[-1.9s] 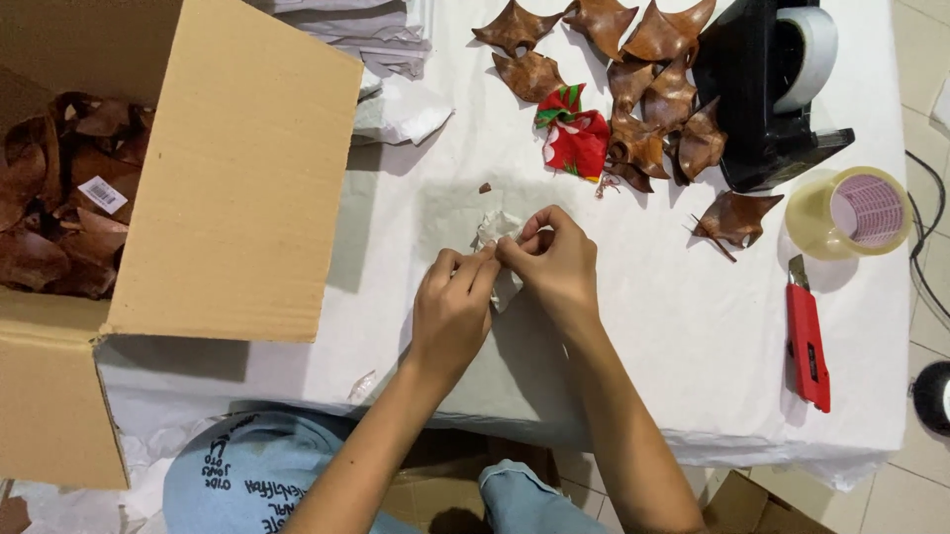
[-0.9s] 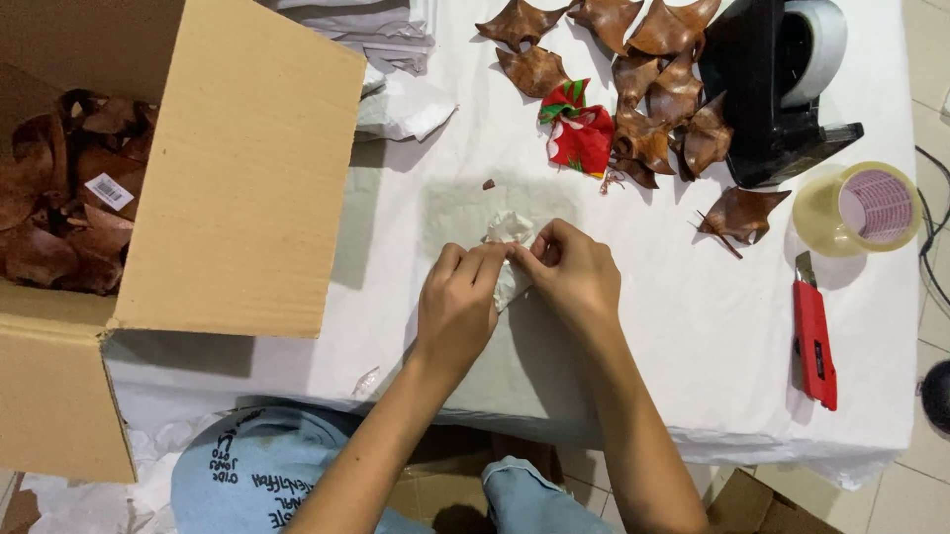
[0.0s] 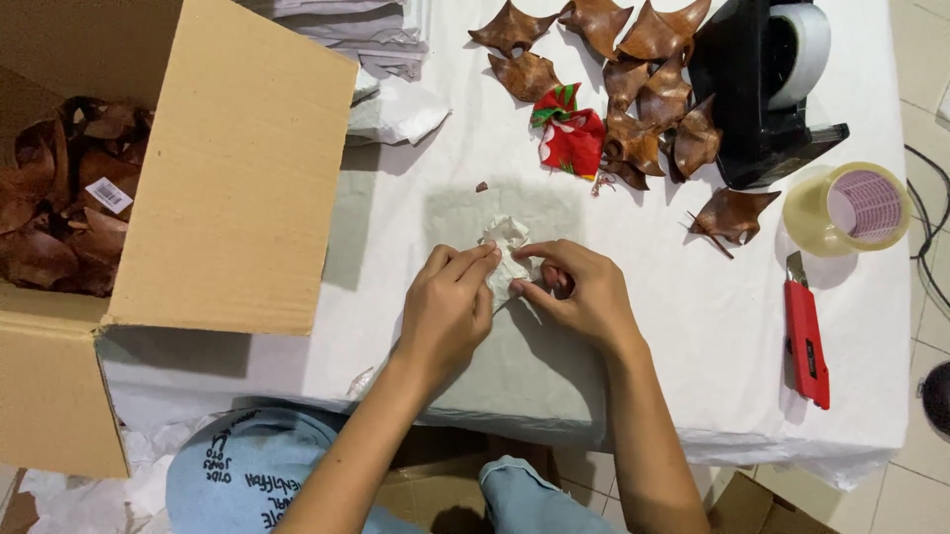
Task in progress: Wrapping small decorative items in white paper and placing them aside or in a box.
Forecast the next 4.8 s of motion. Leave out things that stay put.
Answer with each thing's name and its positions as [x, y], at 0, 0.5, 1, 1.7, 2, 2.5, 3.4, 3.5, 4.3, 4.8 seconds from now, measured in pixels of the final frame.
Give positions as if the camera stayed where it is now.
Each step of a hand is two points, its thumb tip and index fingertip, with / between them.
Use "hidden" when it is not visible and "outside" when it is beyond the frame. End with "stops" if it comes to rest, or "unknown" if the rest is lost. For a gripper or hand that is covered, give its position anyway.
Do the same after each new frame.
small white paper-wrapped bundle: [506, 255] [482, 255] [477, 231] [404, 79] [404, 79] [404, 79] [404, 79] [404, 79] hidden hidden
tiny brown wood chip: [481, 187] [481, 187] [481, 187] [481, 187] [481, 187] [490, 198] [440, 248] [437, 250] hidden hidden
left hand: [483, 281]/[499, 260] [487, 272]/[478, 243] [440, 234]/[457, 224] [423, 225]/[465, 230] [426, 231]/[464, 247] [430, 232]/[458, 243] [434, 240]/[432, 228] [436, 243]/[435, 228] [380, 374]/[387, 366] [140, 531]/[141, 511]
right hand: [517, 284]/[518, 253] [570, 234]/[556, 215] [507, 230]/[505, 199] [476, 123]/[465, 72] [483, 210]/[484, 179] [492, 197]/[494, 200] [451, 235]/[454, 220] [446, 243]/[448, 226] [419, 322]/[390, 263] [415, 441]/[377, 399]

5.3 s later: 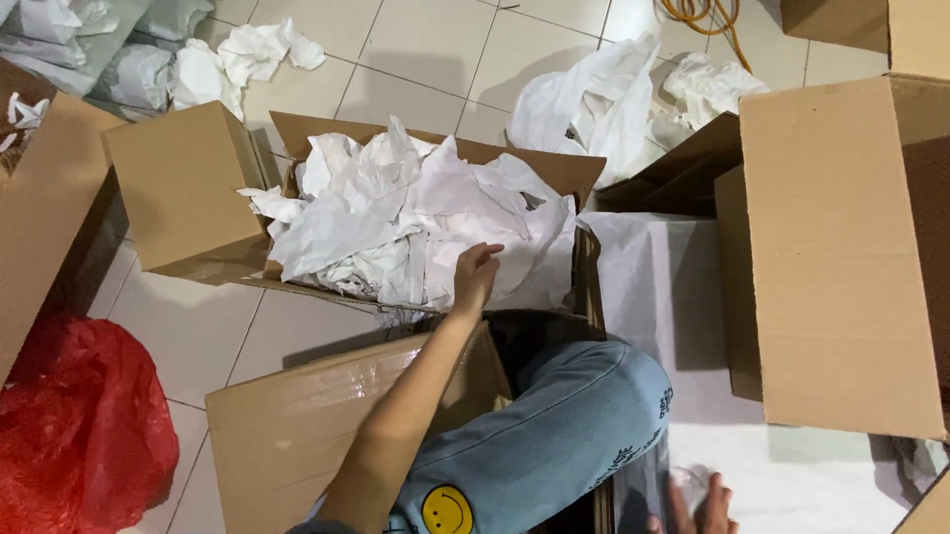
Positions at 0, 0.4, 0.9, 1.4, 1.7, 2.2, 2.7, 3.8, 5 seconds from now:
small triangular white paper scrap: [478, 237] [478, 237] [503, 212] [480, 213] [468, 196] [473, 209] hidden hidden hidden
large crumpled white paper sheet: [534, 264] [534, 264] [534, 264] [534, 264] [534, 264] [515, 256] [525, 171] outside outside
left hand: [494, 261]/[503, 247] [520, 259]/[482, 216] [476, 225]/[475, 230] [443, 221]/[437, 222] [449, 209]/[416, 198] [568, 281]/[575, 261] [483, 189]/[474, 157] outside outside
right hand: [647, 516]/[663, 479] [657, 501]/[722, 476] [649, 501]/[711, 480] [655, 504]/[696, 464] [679, 521]/[702, 487] [678, 525]/[701, 490] [692, 531]/[712, 499] outside outside

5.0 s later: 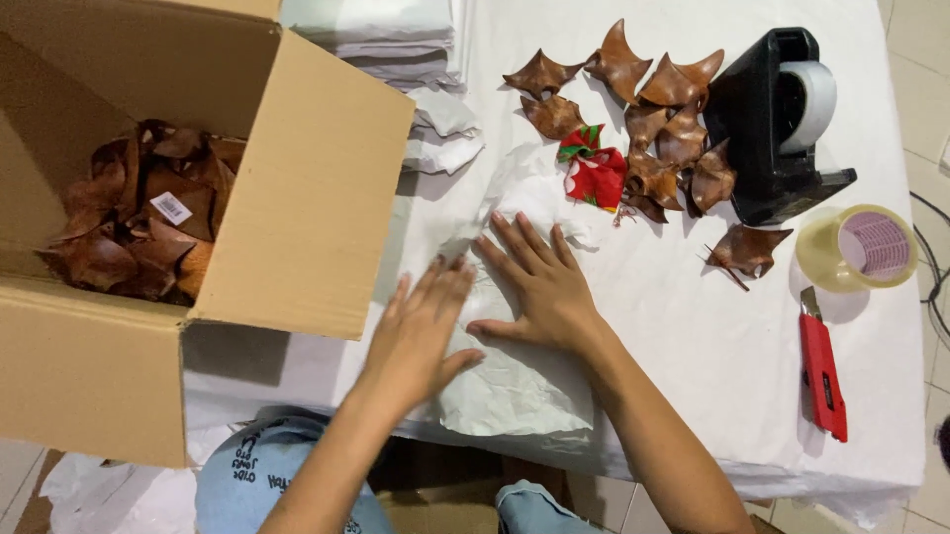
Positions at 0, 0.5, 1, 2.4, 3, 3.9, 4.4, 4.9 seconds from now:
large crumpled white paper sheet: [517, 304] [515, 294] [517, 305] [517, 305] [517, 305] [502, 252] stops
brown wooden manta ray figurine: [617, 64] [617, 64] [614, 58] [498, 287] [510, 282] stops
left hand: [480, 354]/[471, 270] [484, 370]/[446, 264] [484, 371]/[446, 261] [485, 372]/[435, 248] [498, 450]/[488, 371] [435, 316]/[437, 322] [430, 282]/[412, 276] [472, 271]/[447, 252]
right hand: [471, 327]/[475, 238] [544, 229]/[548, 179] [626, 81]/[617, 92] [514, 297]/[506, 253] [593, 324]/[558, 305] [557, 279]/[563, 271] [550, 269]/[540, 250] [503, 275]/[526, 201]

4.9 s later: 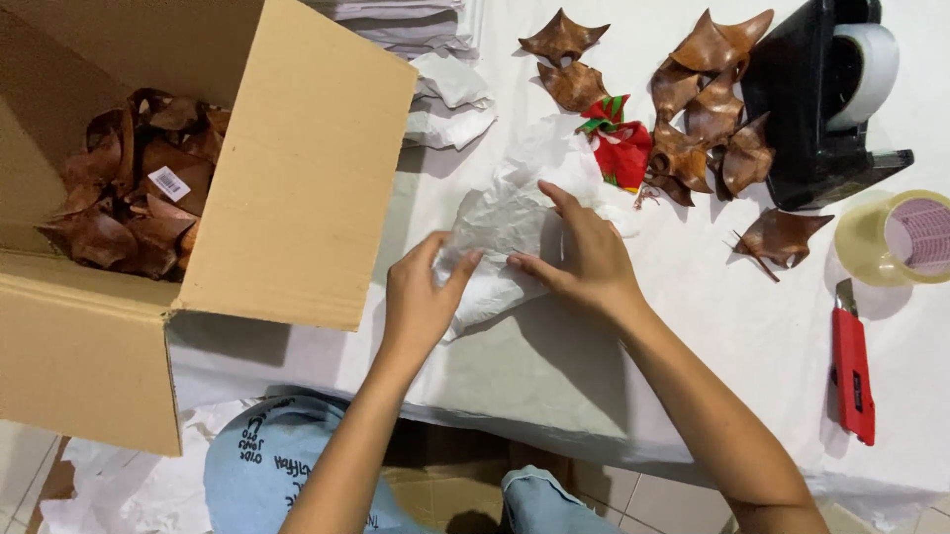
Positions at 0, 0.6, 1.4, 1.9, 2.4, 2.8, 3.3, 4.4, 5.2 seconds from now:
large crumpled white paper sheet: [515, 237] [526, 302] [526, 297] [531, 299] [533, 249] stops
brown wooden manta ray figurine: [522, 270] [522, 270] [509, 271] [520, 285] [522, 287] [499, 278] hidden hidden hidden
left hand: [483, 257]/[456, 236] [459, 259]/[480, 247] [497, 346]/[472, 222] [505, 294]/[493, 237] [507, 304]/[510, 247] [496, 282]/[506, 249] [449, 328]/[448, 312] [513, 311]/[509, 243] [513, 326]/[516, 276]
right hand: [515, 261]/[544, 182] [603, 361]/[570, 362] [518, 306]/[504, 276] [617, 350]/[557, 329] [565, 317]/[558, 309] [544, 274]/[554, 276] [549, 266]/[566, 275] [542, 277]/[563, 279] [530, 302]/[523, 266]

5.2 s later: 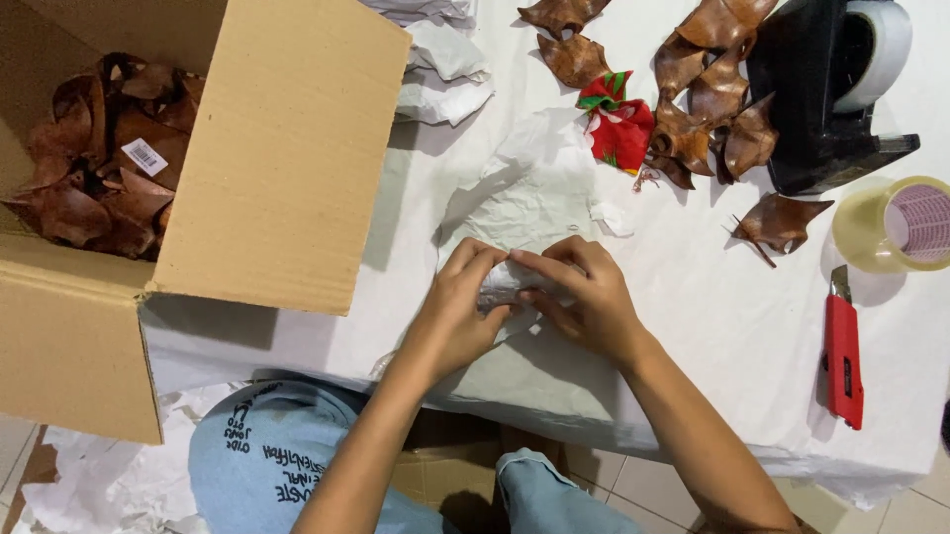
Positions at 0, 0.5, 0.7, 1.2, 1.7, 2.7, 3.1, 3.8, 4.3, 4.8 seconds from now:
large crumpled white paper sheet: [522, 234] [527, 230] [528, 231] [532, 235] [509, 277] [479, 279] [507, 255] [533, 255] [540, 255] [516, 267]
left hand: [506, 312]/[510, 261] [518, 307]/[505, 233] [521, 306]/[528, 253] [533, 310]/[525, 261] [527, 317]/[510, 281] [463, 258]/[468, 265] [425, 234]/[456, 223] [520, 274]/[502, 223] [514, 305]/[549, 242] [538, 292]/[538, 222]
right hand: [524, 288]/[517, 251] [523, 278]/[514, 247] [530, 271]/[525, 240] [570, 237]/[593, 213] [543, 301]/[542, 289] [528, 314]/[502, 287] [555, 295]/[553, 264] [535, 276]/[539, 282] [538, 282]/[539, 285] [518, 318]/[514, 301]

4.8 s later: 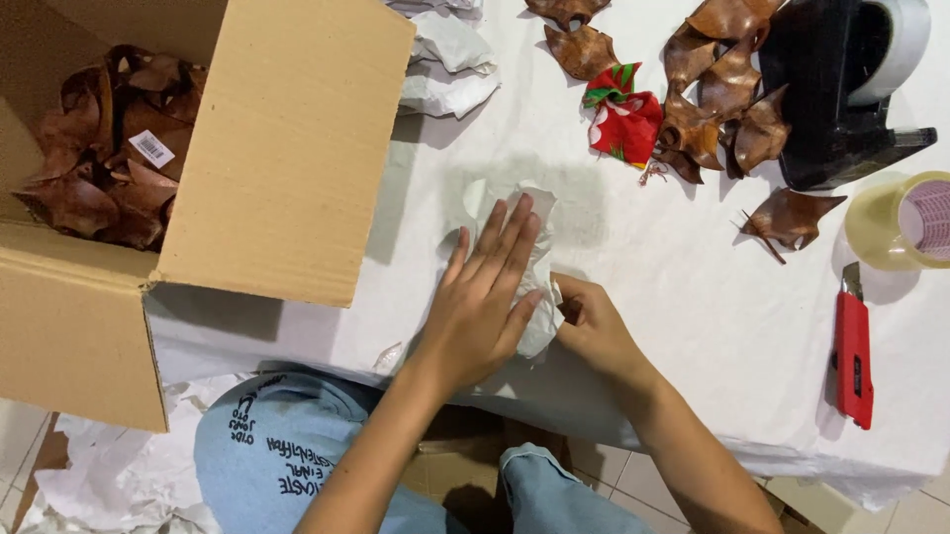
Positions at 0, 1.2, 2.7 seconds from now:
large crumpled white paper sheet: [520, 264] [521, 286] [512, 269]
left hand: [541, 290]/[543, 219] [553, 320]/[523, 263] [518, 278]/[534, 262]
right hand: [522, 315]/[518, 298] [539, 289]/[530, 260] [589, 306]/[590, 282]

